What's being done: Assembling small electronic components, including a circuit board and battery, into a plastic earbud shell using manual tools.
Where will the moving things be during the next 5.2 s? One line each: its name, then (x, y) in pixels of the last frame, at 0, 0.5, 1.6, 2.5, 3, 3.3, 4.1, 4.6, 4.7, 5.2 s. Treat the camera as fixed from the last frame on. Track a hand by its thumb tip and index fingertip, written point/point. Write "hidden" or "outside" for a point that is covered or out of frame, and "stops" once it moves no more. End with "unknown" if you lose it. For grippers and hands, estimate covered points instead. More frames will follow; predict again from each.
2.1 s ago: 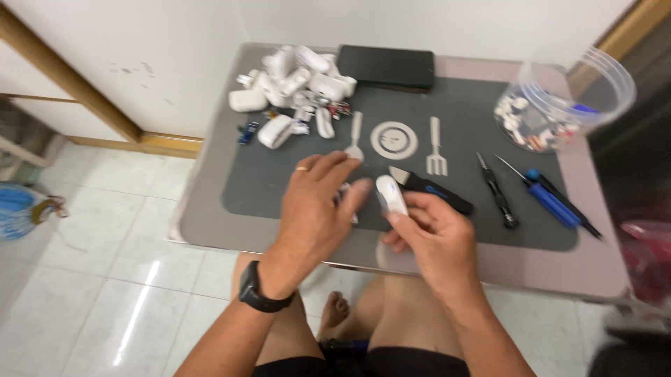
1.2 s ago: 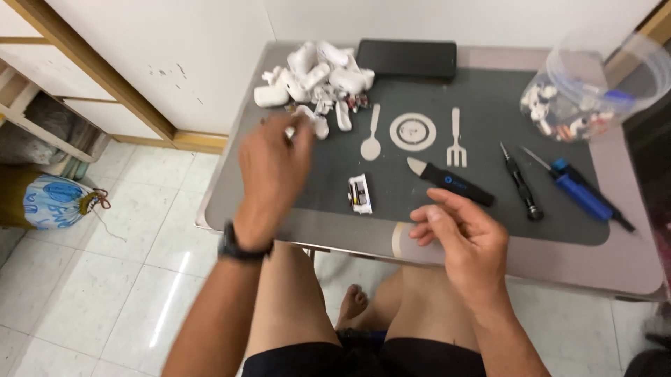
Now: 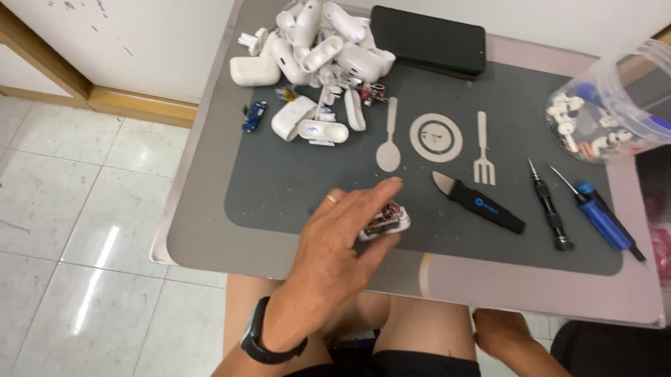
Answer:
white inner frame with red circuit board: (386, 220) (388, 222) (402, 248) (402, 244) stops
black precision screwdriver with silver rings: (549, 207) (549, 207) (578, 216) (510, 249) (508, 249) (487, 258) (464, 213) (473, 222) (461, 226) (464, 220)
left hand: (395, 233)/(397, 184) (391, 234)/(374, 187) (400, 253)/(404, 239) (400, 254)/(400, 235) (401, 256)/(400, 237) (400, 253)/(402, 240) (398, 259)/(389, 236) (394, 257)/(387, 234) (394, 254)/(387, 234) (394, 253)/(385, 240)
right hand: (482, 335)/(485, 334) (634, 306)/(638, 274) (617, 199)/(615, 192) (505, 225)/(525, 209) (498, 222)/(519, 208) (480, 241)/(471, 224) (432, 207)/(445, 193) (457, 210)/(438, 180) (444, 211)/(424, 181) (451, 197)/(428, 175)

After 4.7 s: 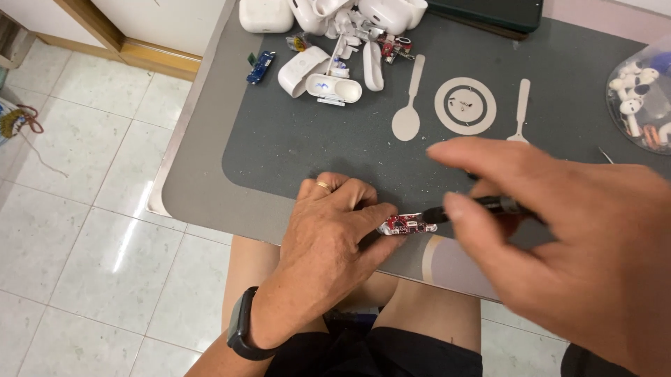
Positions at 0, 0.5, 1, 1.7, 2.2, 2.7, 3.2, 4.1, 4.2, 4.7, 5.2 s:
white inner frame with red circuit board: (407, 224) (409, 221) (407, 222) (408, 222) (407, 222) (406, 221) (408, 222) (407, 220) (404, 221) (376, 226) (405, 219)
black precision screwdriver with silver rings: (477, 208) (484, 202) (490, 201) (488, 193) (490, 197) (479, 206) (479, 204) (497, 190) (496, 191) (491, 193) (486, 196)
left hand: (400, 234)/(395, 212) (401, 232)/(392, 218) (409, 236)/(406, 212) (409, 233)/(408, 213) (409, 237)/(406, 210) (409, 235)/(405, 208) (409, 233)/(406, 211) (412, 239)/(404, 198) (411, 238)/(408, 194) (395, 236)/(400, 213) (410, 235)/(407, 213)
right hand: (460, 190)/(440, 152) (471, 174)/(446, 145) (487, 173)/(468, 148) (453, 179)/(461, 166) (452, 181)/(455, 159) (458, 196)/(432, 159) (470, 186)/(446, 153) (468, 180)/(450, 130) (479, 216)/(417, 152) (483, 214)/(442, 186) (483, 191)/(437, 142)

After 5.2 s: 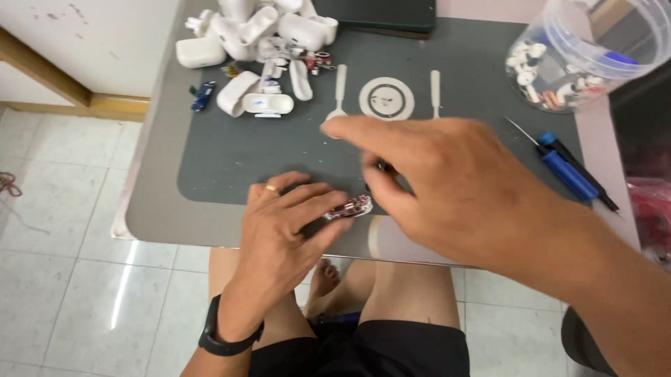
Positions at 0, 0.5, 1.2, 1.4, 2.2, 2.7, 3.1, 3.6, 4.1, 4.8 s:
white inner frame with red circuit board: (349, 207) (358, 203) (365, 204) (350, 208) (352, 209) (349, 212) (351, 212) (350, 212) (349, 213) (339, 215)
black precision screwdriver with silver rings: (382, 168) (385, 171) (492, 202) (495, 206) (420, 203) (381, 195) (377, 196) (372, 195) (365, 194) hidden
left hand: (350, 218)/(344, 200) (365, 197)/(367, 206) (366, 185)/(360, 202) (364, 121)/(343, 138) (343, 222)/(335, 205) (338, 220)/(331, 207) (339, 221)/(332, 208) (340, 222)/(334, 207) (340, 221)/(335, 208) (336, 218)/(334, 205)
right hand: (379, 164)/(334, 130) (393, 176)/(330, 129) (505, 195)/(517, 158) (516, 193)/(530, 161) (423, 170)/(448, 130) (376, 162)/(388, 130) (366, 172)/(372, 137) (360, 168)/(363, 135) (355, 170)/(355, 140) (323, 177)/(325, 175)

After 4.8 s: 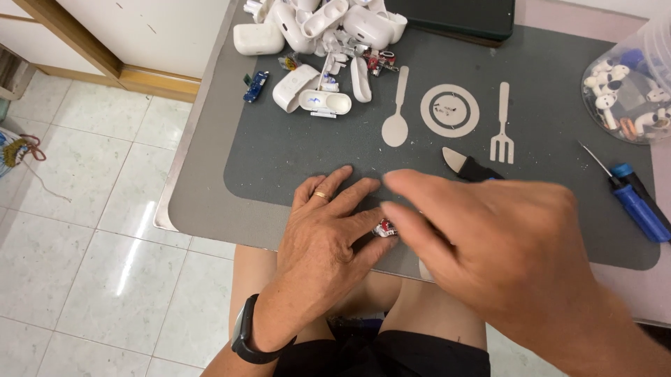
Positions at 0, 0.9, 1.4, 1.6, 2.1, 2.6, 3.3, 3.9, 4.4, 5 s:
white inner frame with red circuit board: (386, 227) (382, 228) (377, 231) (380, 232) (376, 231) (378, 232) (379, 229) (375, 227) (384, 236) (407, 224)
black precision screwdriver with silver rings: hidden hidden hidden hidden hidden hidden hidden (394, 203) (406, 208) (512, 220)
left hand: (389, 233)/(388, 218) (387, 232)/(385, 220) (388, 227)/(387, 222) (382, 235)/(371, 237) (371, 226)/(377, 230) (377, 235)/(359, 242) (383, 231)/(379, 236) (384, 241)/(385, 231) (395, 228)/(399, 233) (394, 218)/(385, 222)
right hand: (398, 196)/(402, 194) (378, 207)/(371, 197) (382, 200)/(334, 190) (386, 189)/(370, 199) (393, 204)/(331, 195) (393, 191)/(378, 204) (382, 214)/(320, 193) (376, 208)/(351, 157) (387, 212)/(368, 172) (519, 232)/(523, 215)

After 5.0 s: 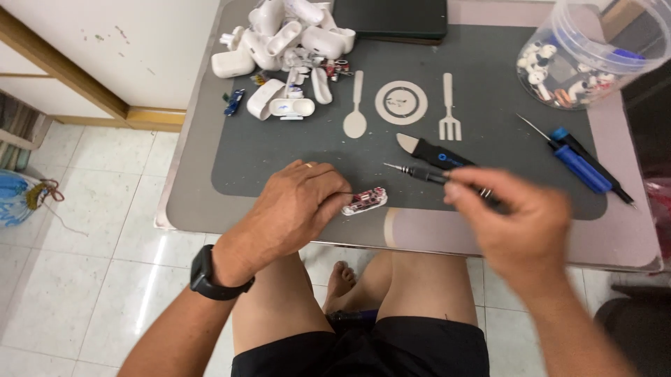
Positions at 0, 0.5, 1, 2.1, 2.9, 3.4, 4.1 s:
white inner frame with red circuit board: (365, 200) (365, 200) (365, 200) (378, 197) (380, 184) (381, 182) (372, 182)
black precision screwdriver with silver rings: (443, 180) (414, 193) (416, 188) hidden hidden hidden hidden
left hand: (348, 193)/(343, 198) (354, 191)/(332, 205) (386, 92)/(376, 112) (365, 211)/(368, 192) (366, 191)/(369, 176) (367, 184)/(369, 172) (369, 171)/(378, 164)
right hand: (451, 189)/(451, 174) (430, 206)/(423, 202) (433, 201)/(427, 196) (378, 209)/(377, 190) (381, 191)/(375, 172) (383, 187)/(379, 171) (382, 186)/(372, 171)

